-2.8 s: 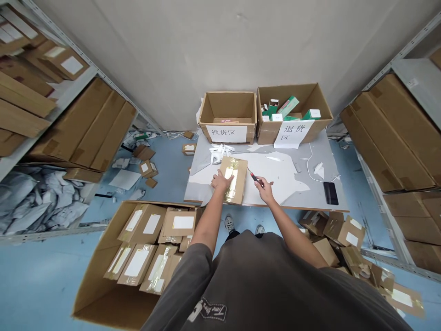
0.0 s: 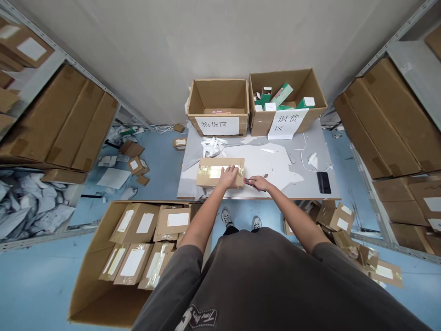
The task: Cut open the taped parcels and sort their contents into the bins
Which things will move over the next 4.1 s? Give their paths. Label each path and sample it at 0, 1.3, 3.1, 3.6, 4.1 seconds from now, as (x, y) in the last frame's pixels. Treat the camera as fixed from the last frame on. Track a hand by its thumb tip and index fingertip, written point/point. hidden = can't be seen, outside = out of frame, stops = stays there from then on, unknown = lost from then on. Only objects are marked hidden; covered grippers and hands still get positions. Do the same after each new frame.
red utility knife: (249, 182) (252, 174) (260, 168) (273, 179) hidden
left hand: (237, 188)/(239, 171) (235, 171)/(240, 160) (235, 174)/(237, 168) (231, 174)/(231, 166) (228, 171)/(224, 165)
right hand: (248, 180)/(251, 183) (254, 176)/(252, 172) (262, 171)/(261, 166) (275, 172)/(274, 178) unknown

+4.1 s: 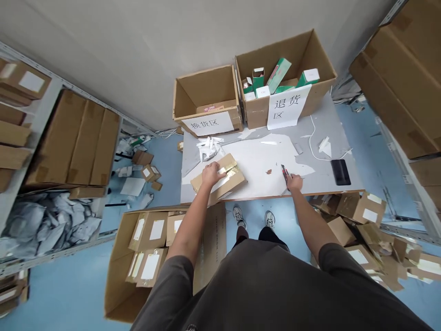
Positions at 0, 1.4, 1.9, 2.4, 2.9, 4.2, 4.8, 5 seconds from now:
taped cardboard parcel: (219, 179) (220, 180) (221, 178) (221, 186) (224, 181) (222, 182) (226, 184) (227, 185)
crumpled white packing paper: hidden hidden hidden hidden hidden hidden (231, 169) (213, 150)
left hand: (224, 174)/(219, 168) (216, 185)/(219, 181) (220, 186)/(218, 187) (218, 217)/(218, 196) (220, 207)/(221, 194) unknown

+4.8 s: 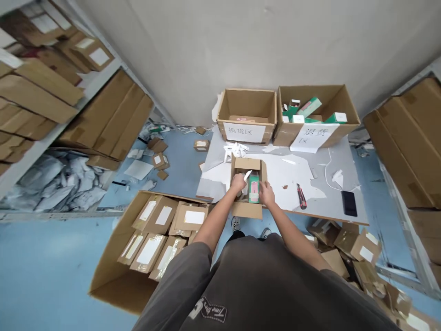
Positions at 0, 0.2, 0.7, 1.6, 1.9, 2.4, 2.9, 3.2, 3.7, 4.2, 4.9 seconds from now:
taped cardboard parcel: (247, 186) (247, 187) (245, 189) (248, 186) (252, 186) (249, 183) (249, 183) (248, 185) (230, 178) (220, 175) (222, 173)
crumpled white packing paper: (247, 176) (237, 154) (239, 146) (238, 149) (234, 150) (234, 150) (234, 150) (234, 150) hidden hidden hidden
green and white product box: (254, 188) (254, 188) (254, 188) (254, 188) (254, 188) (254, 183) (252, 183) (252, 183) (238, 170) (221, 166) (276, 164)
left hand: (244, 184)/(244, 181) (234, 168)/(233, 164) (232, 145)/(232, 141) (239, 166)/(236, 152) (252, 190)/(249, 177) (259, 191)/(248, 177) (258, 187)/(246, 175) (258, 187)/(246, 172) (242, 171)/(227, 152) (226, 167)/(212, 148) (282, 166)/(270, 146)
right hand: (262, 192)/(259, 183) (261, 192)/(259, 182) (259, 194)/(258, 182) (259, 186)/(259, 174) (261, 189)/(261, 176) (262, 194)/(264, 183) (260, 196)/(263, 183) (261, 195)/(263, 184) (245, 185)/(247, 172) (234, 177)/(238, 168) (270, 176)/(278, 166)

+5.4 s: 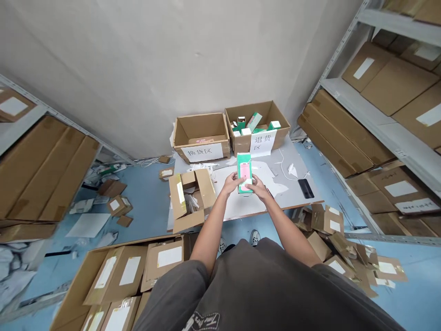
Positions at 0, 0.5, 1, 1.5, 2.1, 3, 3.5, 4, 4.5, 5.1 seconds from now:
green and white product box: (245, 173) (239, 168) (235, 169) (238, 167) (236, 168) (235, 169) (232, 169) (236, 170) (231, 168) (233, 168)
left hand: (246, 178)/(241, 173) (246, 180)/(234, 169) (238, 176)/(233, 166) (242, 177)/(232, 168) (239, 179)/(233, 170) (241, 179)/(230, 168) stops
right hand: (245, 185)/(246, 173) (239, 184)/(245, 171) (238, 182)/(240, 175) (239, 181)/(244, 175) (237, 183)/(239, 177) (237, 184)/(242, 177) (236, 184)/(242, 176) (237, 183)/(242, 177) (233, 185)/(240, 176) (234, 184)/(242, 179)

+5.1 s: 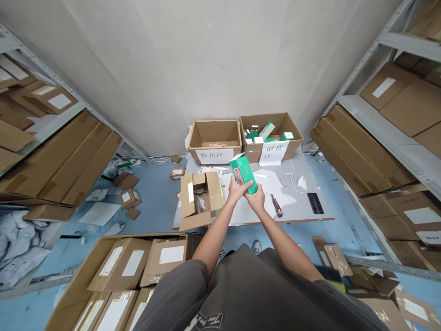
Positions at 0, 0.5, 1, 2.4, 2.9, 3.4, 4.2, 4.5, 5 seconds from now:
green and white product box: (244, 174) (244, 178) (245, 176) (242, 189) (241, 194) (241, 191) (241, 193) stops
left hand: (251, 183)/(240, 174) (246, 185)/(240, 174) (250, 183)/(237, 171) (242, 197)/(239, 184) (242, 200)/(236, 186) (238, 185)/(239, 176) (242, 201)/(241, 187) stops
right hand: (243, 190)/(252, 186) (244, 191)/(247, 187) (242, 191)/(253, 184) (242, 198)/(242, 190) (243, 203)/(242, 193) (242, 202)/(243, 190) (244, 198)/(243, 189) stops

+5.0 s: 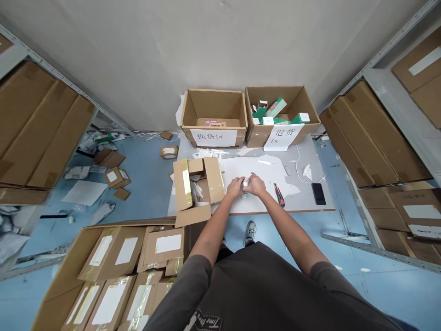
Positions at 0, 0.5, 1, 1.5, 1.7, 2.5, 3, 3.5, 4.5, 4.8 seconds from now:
pink tumbler: (245, 183) (251, 170) (249, 163) (251, 160) (249, 160) (252, 160) (253, 163) (253, 161) (255, 160) (252, 162)
right hand: (245, 188)/(247, 180) (255, 166)/(258, 161) (253, 154)/(255, 148) (250, 162)/(249, 151) (247, 164)/(250, 150) (254, 171)/(254, 153) (254, 177)/(251, 157) (254, 176)/(254, 154) (249, 174)/(256, 153) (251, 178)/(253, 156)

